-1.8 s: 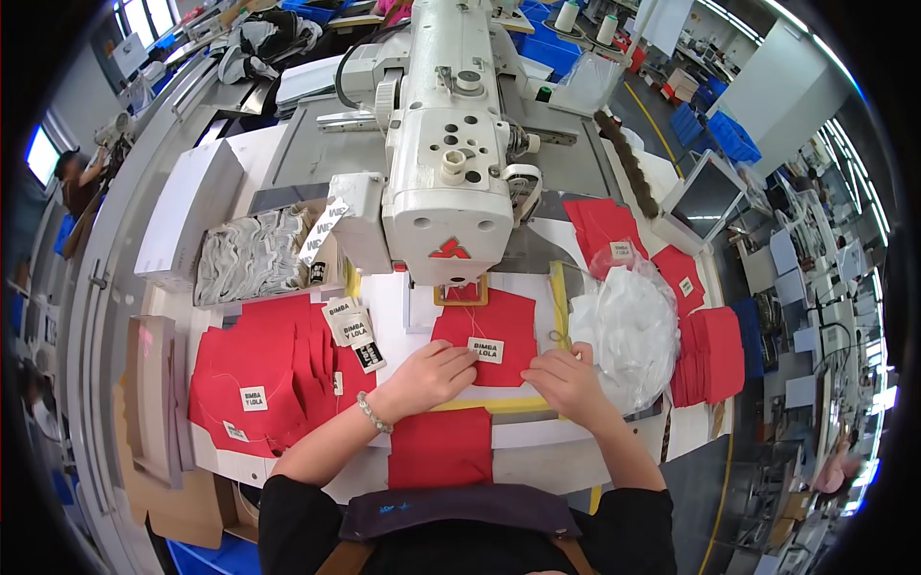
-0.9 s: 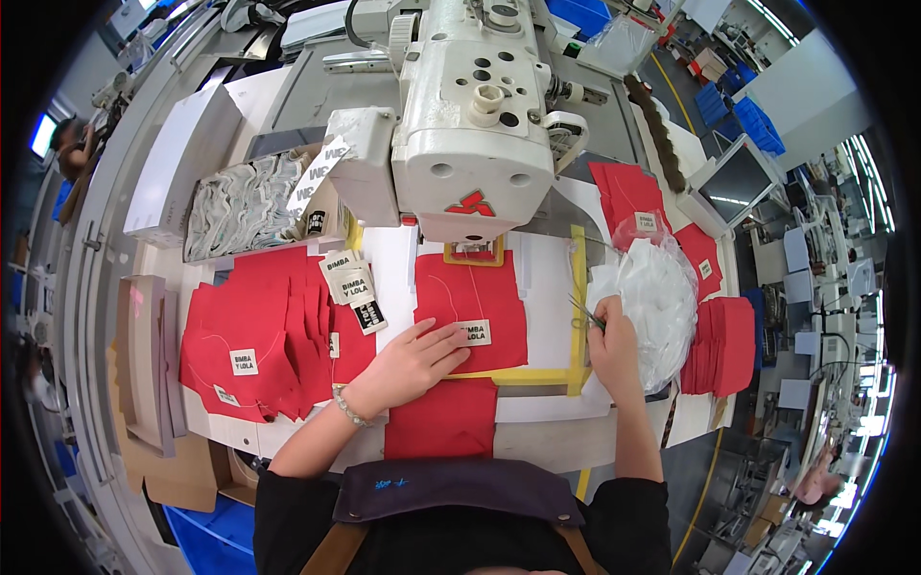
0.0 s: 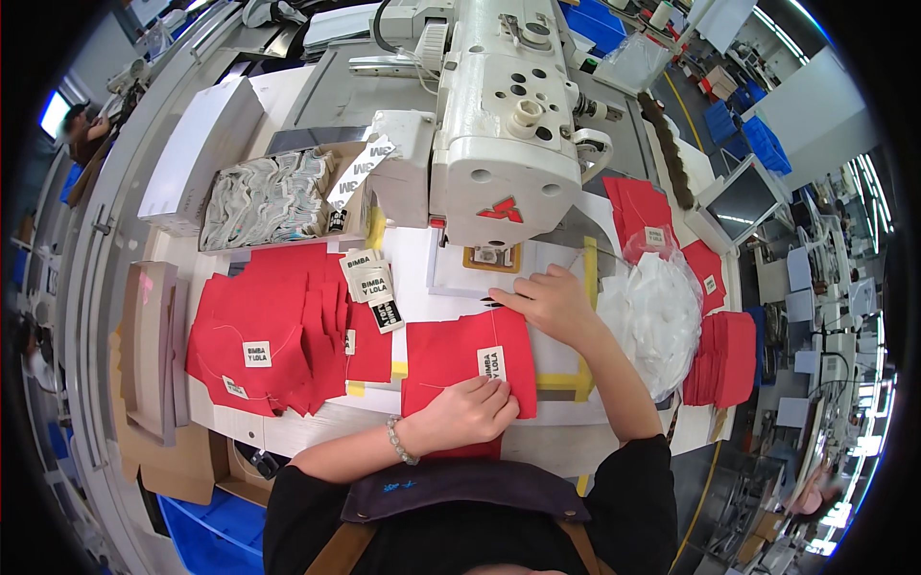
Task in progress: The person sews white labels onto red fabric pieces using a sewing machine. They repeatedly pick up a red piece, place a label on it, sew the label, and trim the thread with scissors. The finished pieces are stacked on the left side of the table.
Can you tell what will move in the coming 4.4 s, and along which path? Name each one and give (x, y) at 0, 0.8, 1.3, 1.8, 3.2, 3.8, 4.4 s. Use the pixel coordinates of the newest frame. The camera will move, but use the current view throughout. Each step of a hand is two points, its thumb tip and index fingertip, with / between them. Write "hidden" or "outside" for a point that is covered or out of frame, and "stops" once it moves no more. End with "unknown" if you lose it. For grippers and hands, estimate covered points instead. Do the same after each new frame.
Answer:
red fabric piece with sewn label: (469, 365) (472, 370) (438, 323) (245, 323) stops
green and black thread snips: (495, 302) (491, 305) (539, 308) (566, 346) (548, 354) stops
left hand: (498, 409)/(505, 397) (494, 413)/(503, 405) (411, 326)/(418, 311) (188, 380)/(198, 373) (589, 385)/(606, 364) (587, 386)/(601, 362) (588, 385)/(602, 354)
right hand: (521, 306)/(499, 293) (508, 311)/(497, 299) (538, 318)/(535, 297) (559, 348)/(562, 324) (591, 411)/(603, 401) (624, 369)/(620, 348) (621, 355)/(616, 347)

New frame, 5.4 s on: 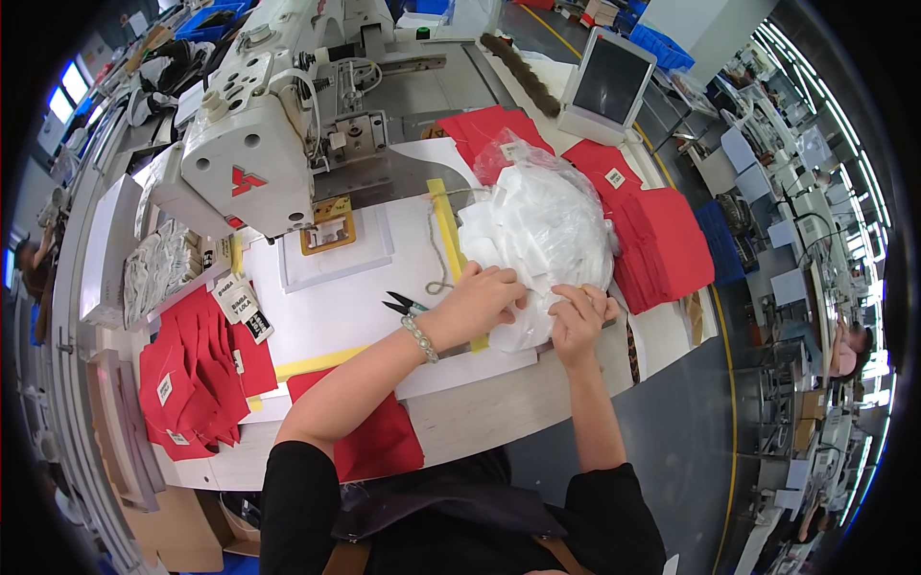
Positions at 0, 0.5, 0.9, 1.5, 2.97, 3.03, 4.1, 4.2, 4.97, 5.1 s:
small translucent white backing piece: hidden hidden (481, 308) (362, 307) (331, 240) stops
left hand: (509, 324)/(511, 316) (508, 318)/(508, 312) (464, 308)/(469, 301) (358, 326)/(357, 315) (356, 308)/(340, 268) (358, 309)/(342, 270) (378, 292)/(353, 239) (379, 295)/(352, 241) (376, 292)/(357, 244) (376, 297)/(360, 251)
right hand: (558, 309)/(554, 317) (556, 304)/(551, 309) (523, 319)/(533, 299) (389, 307)/(377, 301) (373, 276)/(357, 255) (373, 276)/(357, 254) (375, 273)/(372, 259) (376, 272)/(375, 257) (377, 268)/(372, 248) (377, 267)/(373, 245)

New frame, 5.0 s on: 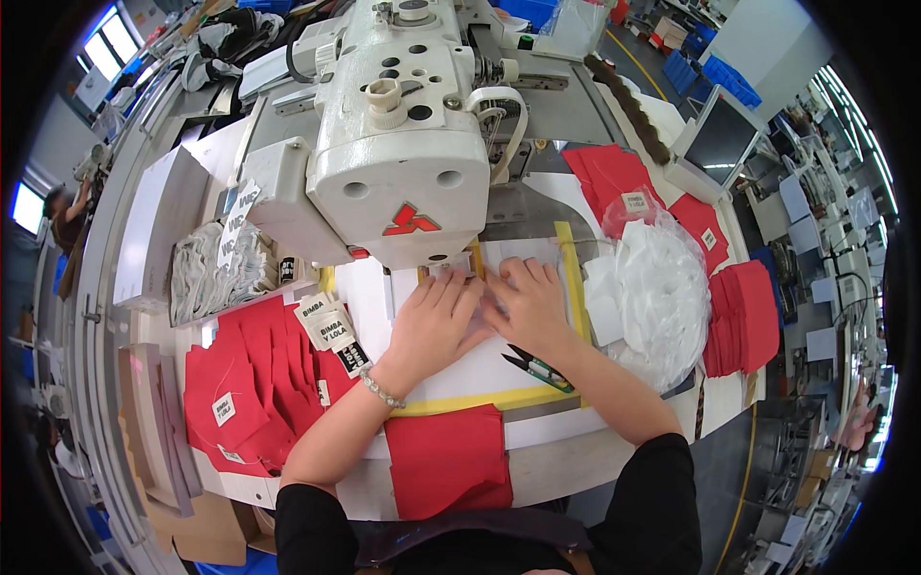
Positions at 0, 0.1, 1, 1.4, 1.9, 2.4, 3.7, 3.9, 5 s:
red fabric piece: (449, 461) (449, 461) (449, 461) (449, 461) (450, 459) (448, 468) (540, 308) (530, 286) (492, 275)
left hand: (487, 332)/(475, 280) (488, 339)/(479, 290) (489, 324)/(470, 266) (488, 312)/(481, 262) (467, 436)/(469, 429) (453, 453)/(456, 448) (490, 357)/(503, 344) (484, 337)/(497, 322) (456, 331)/(469, 310)
right hand: (488, 306)/(487, 284) (488, 305)/(488, 281) (484, 307)/(481, 285) (488, 308)/(487, 280) (527, 440)/(515, 435) (525, 478)/(504, 480) (560, 359)/(571, 293) (555, 337)/(560, 271) (537, 293)/(535, 244)

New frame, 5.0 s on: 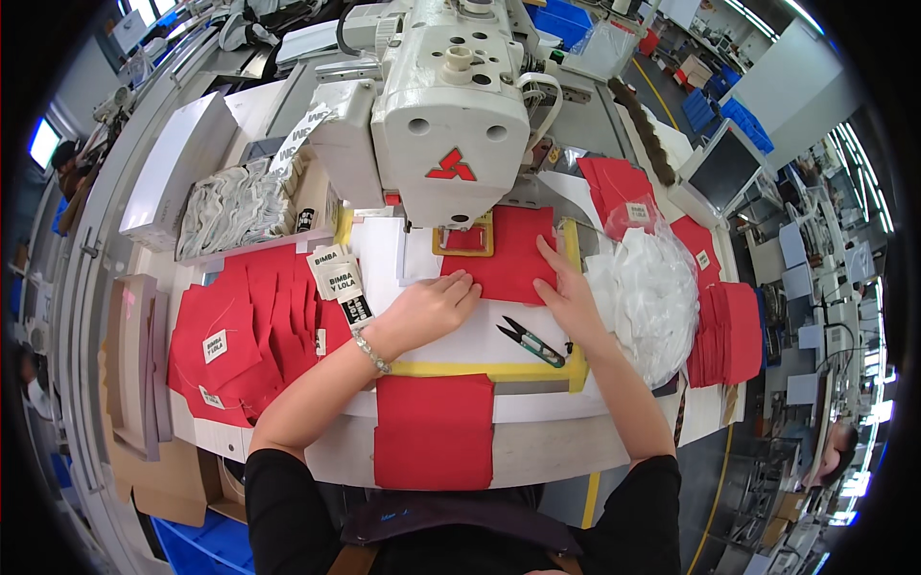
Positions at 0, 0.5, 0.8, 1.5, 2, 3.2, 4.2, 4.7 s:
red fabric piece: (498, 254) (460, 250) stops
left hand: (456, 304)/(472, 285) (425, 289)/(436, 268) (422, 309)/(419, 278) (410, 312)/(409, 284) (409, 301)/(408, 278) (406, 301)/(408, 283) (411, 314)/(416, 281) (414, 315)/(419, 281)
right hand: (536, 280)/(540, 234) (514, 288)/(502, 272) (508, 299)/(498, 277) (516, 299)/(504, 278) (532, 294)/(513, 280) (531, 296)/(512, 280) (504, 288)/(507, 261) (507, 288)/(508, 263)

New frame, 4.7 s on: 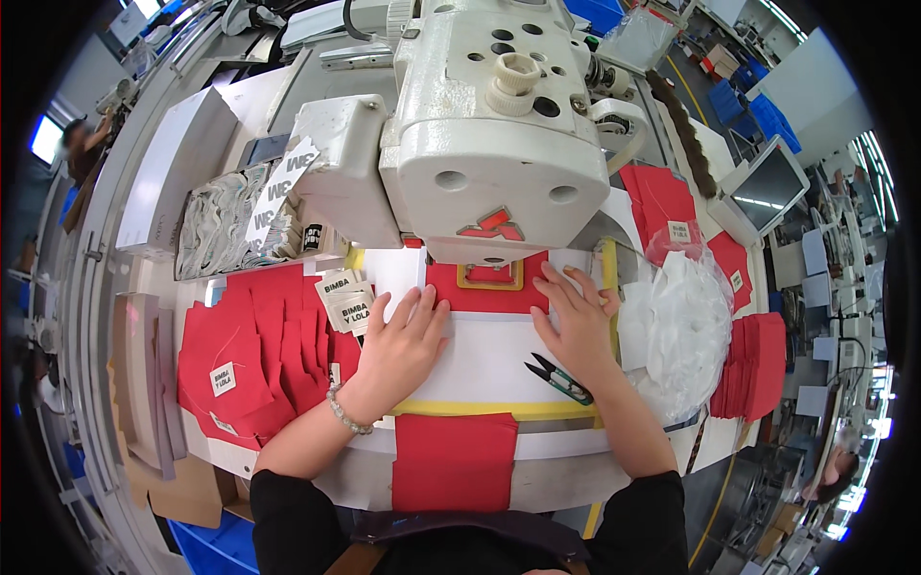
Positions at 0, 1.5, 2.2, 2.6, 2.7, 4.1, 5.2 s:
white BIMBA Y LOLA label: (354, 310) (358, 305) (492, 323) (494, 284) (490, 277) (486, 260) (490, 263)
left hand: (436, 338)/(442, 304) (383, 343)/(385, 324) (473, 309)/(470, 309) (480, 313)/(483, 280) (477, 311)/(480, 276) (491, 325)/(483, 270) (481, 320)/(467, 262)
right hand: (537, 312)/(540, 286) (529, 356)/(530, 335) (506, 318)/(501, 293) (501, 281)/(494, 264) (496, 272)/(490, 258) (509, 263)/(506, 253) (512, 295)/(496, 274)

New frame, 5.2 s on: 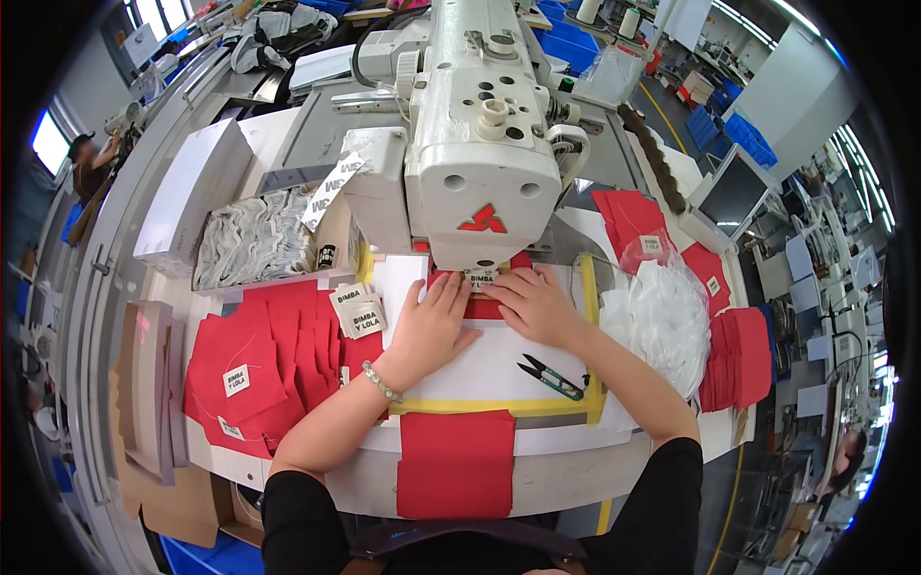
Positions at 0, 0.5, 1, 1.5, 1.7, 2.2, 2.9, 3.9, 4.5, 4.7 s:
left hand: (476, 333)/(463, 281) (470, 325)/(445, 270) (466, 323)/(445, 272) (459, 324)/(442, 275) (460, 324)/(445, 275) (462, 325)/(444, 278) (464, 316)/(441, 270) (456, 313)/(434, 269) (432, 307)/(430, 279) (434, 303)/(440, 291)
right hand: (503, 310)/(488, 291) (485, 303)/(476, 277) (496, 311)/(479, 289) (507, 312)/(482, 289) (504, 310)/(482, 289) (503, 312)/(479, 290) (501, 303)/(477, 281) (509, 306)/(489, 290) (493, 318)/(476, 302) (493, 318)/(478, 302)

